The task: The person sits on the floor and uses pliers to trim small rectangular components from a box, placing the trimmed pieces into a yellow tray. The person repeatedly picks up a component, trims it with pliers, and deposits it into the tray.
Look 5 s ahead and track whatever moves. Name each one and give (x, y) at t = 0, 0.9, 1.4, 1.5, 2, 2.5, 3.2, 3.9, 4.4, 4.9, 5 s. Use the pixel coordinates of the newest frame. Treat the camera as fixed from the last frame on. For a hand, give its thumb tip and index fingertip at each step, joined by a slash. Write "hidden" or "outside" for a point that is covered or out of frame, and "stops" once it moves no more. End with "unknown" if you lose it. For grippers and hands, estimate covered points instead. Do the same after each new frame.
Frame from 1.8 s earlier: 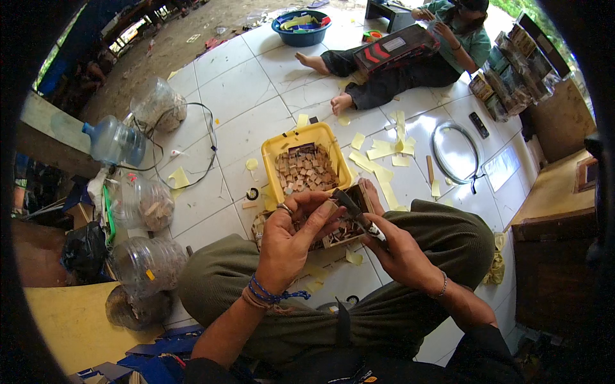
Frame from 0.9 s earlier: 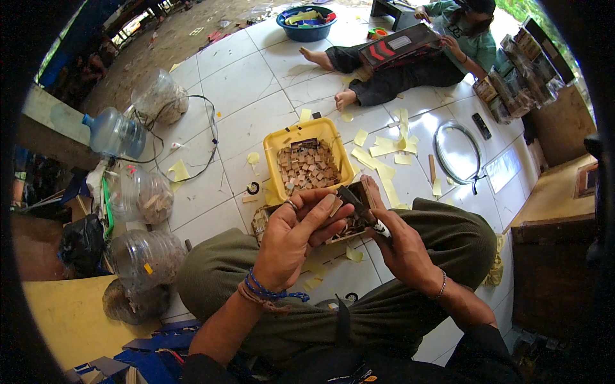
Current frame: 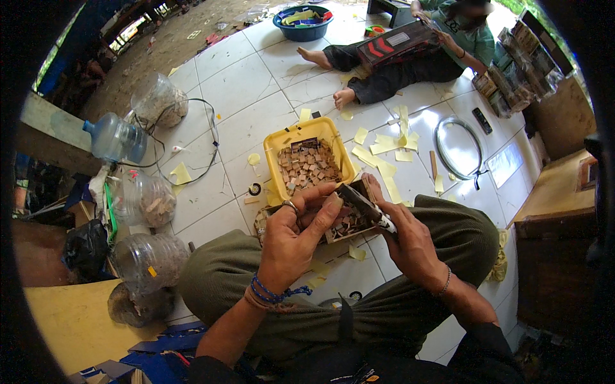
pliers with chipped white handles: (375, 214) (379, 225) (383, 214) (381, 215) (378, 214) (373, 221) (408, 184) (433, 176) (416, 175) (376, 191) (372, 200)
small wooden piece with wire: (332, 200) (327, 218) (326, 217) (326, 217) (318, 209) (310, 209) (330, 212) hidden hidden hidden hidden
small wooden piece with wire: hidden hidden hidden hidden hidden hidden hidden hidden hidden (316, 157) (324, 176)
left hand: (334, 207)/(334, 188) (325, 232)/(334, 204) (328, 231)/(332, 203) (328, 230)/(332, 202) (323, 222)/(325, 197) (327, 212)/(325, 208) (340, 220)/(335, 205) (305, 173)/(298, 172) (302, 170)/(298, 166) (312, 170)/(313, 148) (318, 192)/(321, 166)
right hand: (384, 229)/(378, 200) (381, 242)/(375, 219) (388, 229)/(380, 203) (388, 230)/(379, 204) (400, 229)/(383, 200) (385, 236)/(374, 209) (403, 198)/(390, 187) (429, 185)/(406, 181) (410, 184)/(390, 187) (373, 217)/(377, 178) (375, 224)/(373, 181)

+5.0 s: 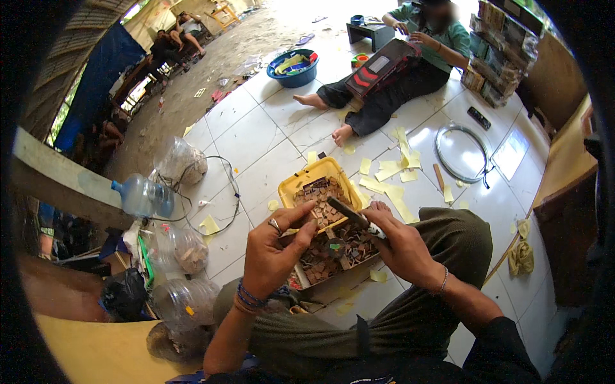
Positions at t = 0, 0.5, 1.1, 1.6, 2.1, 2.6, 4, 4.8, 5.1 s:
pliers with chipped white handles: (366, 225) (366, 233) (369, 234) (370, 234) (373, 254) (370, 248) (374, 235) (369, 238) (368, 239)
small wooden piece with wire: (314, 213) (320, 223) (317, 227) (316, 228) (320, 243) (317, 244) (307, 245) (304, 242) (302, 241)
left hand: (311, 226)/(311, 205) (314, 237)/(315, 215) (316, 239)/(317, 216) (322, 242)/(316, 213) (316, 250)/(322, 228) (317, 257)/(318, 228) (311, 256)/(314, 236) (316, 243)/(315, 232) (315, 243)/(315, 233)
right hand: (374, 245)/(362, 209) (379, 245)/(358, 215) (379, 244)/(362, 218) (380, 243)/(363, 218) (375, 274)/(367, 260) (372, 264)/(355, 241) (382, 247)/(361, 220) stops

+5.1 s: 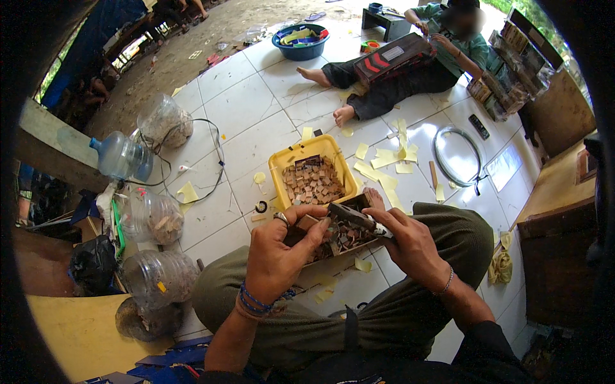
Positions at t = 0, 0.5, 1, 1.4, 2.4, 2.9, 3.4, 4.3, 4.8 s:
pliers with chipped white handles: (373, 227) (373, 254) (426, 188) (444, 186) (384, 202) (375, 222) (381, 217) (382, 221) (380, 237)
small wooden piece with wire: (307, 222) (311, 227) (338, 222) hidden hidden hidden hidden hidden hidden
small wooden piece with wire: hidden hidden hidden hidden (321, 168) (335, 207) (339, 209) (339, 212) (330, 228)
left hand: (323, 225)/(323, 214) (321, 234)/(321, 221) (337, 229)/(341, 218) (319, 184)/(315, 178) (320, 177)/(319, 160) (334, 217)/(331, 194) (341, 221)/(336, 200) (339, 224)/(334, 201) (333, 236)/(327, 208)
right hand: (387, 239)/(368, 210) (375, 269)/(368, 271) (424, 186)/(405, 178) (443, 183)/(422, 179) (381, 222)/(383, 188) (388, 237)/(371, 202) (393, 236)/(375, 201) (393, 236)/(376, 207) (380, 256)/(369, 232)

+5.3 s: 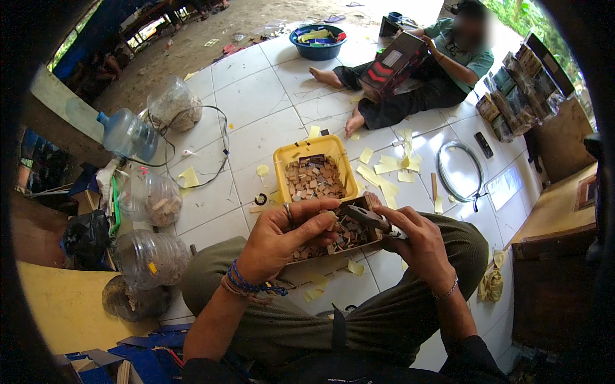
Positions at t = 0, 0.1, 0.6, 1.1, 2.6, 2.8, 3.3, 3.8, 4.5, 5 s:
pliers with chipped white handles: (386, 227) (385, 226) (383, 222) (378, 224) (376, 252) (402, 199) (450, 202) (459, 205) (434, 190) (365, 218)
small wooden piece with wire: (331, 216) (329, 214) (323, 214) (326, 218) (333, 233) (328, 229) hidden hidden hidden hidden
small wooden piece with wire: hidden hidden hidden hidden hidden hidden hidden hidden (313, 134) (326, 183)
left hand: (324, 219)/(335, 203) (325, 218)/(333, 201) (326, 219)/(327, 201) (332, 220)/(334, 209) (327, 240)/(326, 228) (326, 235)/(326, 221) (339, 200)/(340, 184) (308, 189)/(309, 180) (315, 138)/(311, 127) (322, 194)/(323, 171)
right hand: (391, 242)/(376, 204) (392, 243)/(376, 205) (395, 239)/(378, 205) (389, 240)/(375, 207) (377, 268)/(371, 258) (398, 215)/(389, 199) (460, 187)/(435, 181) (470, 195)/(441, 195) (429, 194)/(417, 178) (374, 241)/(367, 201)

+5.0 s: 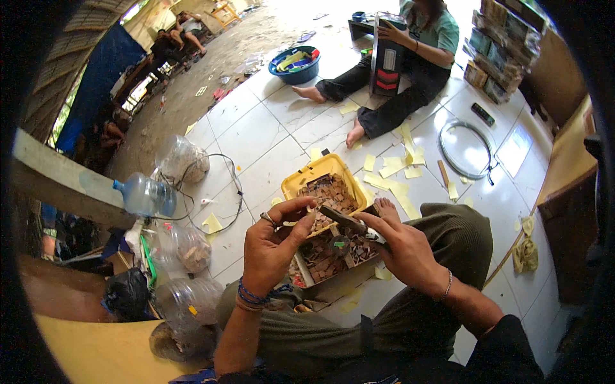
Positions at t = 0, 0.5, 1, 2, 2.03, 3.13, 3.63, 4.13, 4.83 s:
pliers with chipped white handles: (363, 229) (375, 227) (377, 225) (382, 244) (381, 242) (378, 227) (376, 231) (374, 254) (430, 198)
small wooden piece with wire: (312, 209) (329, 216) (329, 216) (328, 235) (326, 233) (326, 223) (329, 222) (316, 238) hidden
left hand: (310, 221)/(309, 199) (326, 229)/(326, 208) (327, 230)/(327, 208) (321, 249)/(321, 212) (320, 247)/(318, 207) (319, 234)/(322, 220) (323, 235)/(320, 222) (320, 248)/(312, 217) (349, 214)/(344, 208)
right hand: (379, 248)/(360, 214) (391, 245)/(367, 210) (388, 240)/(369, 210) (381, 264)/(370, 244) (380, 262)/(369, 241) (389, 243)/(371, 211) (388, 242)/(370, 217) (376, 273)/(371, 260) (434, 188)/(411, 190)

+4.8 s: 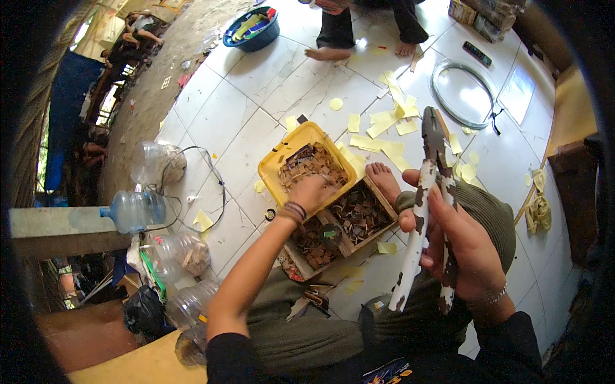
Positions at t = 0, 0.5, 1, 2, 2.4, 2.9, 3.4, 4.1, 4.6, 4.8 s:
pliers with chipped white handles: (432, 194) (447, 187) (403, 195) (363, 227) (365, 225) (369, 226) (375, 261) (369, 229) stops
small wooden piece with wire: hidden hidden (265, 152) (293, 247) (293, 247) (298, 252) (300, 276) (293, 251) stops
left hand: (338, 192)/(331, 184) (296, 186)/(297, 179) (264, 158)/(262, 145) (293, 266)/(289, 232) (295, 268)/(291, 233) (296, 275)/(293, 240) (295, 288)/(298, 257) (282, 270)/(290, 241) (285, 267)/(284, 239) (286, 268)/(279, 237)
right hand: (439, 184)/(405, 180) (455, 171)/(420, 173) (399, 199)/(374, 188) (385, 241)/(345, 210) (385, 236)/(350, 210) (384, 237)/(353, 211) (374, 282)/(356, 256) (375, 249)/(354, 219) (376, 245)/(353, 219) (378, 242)/(355, 217)

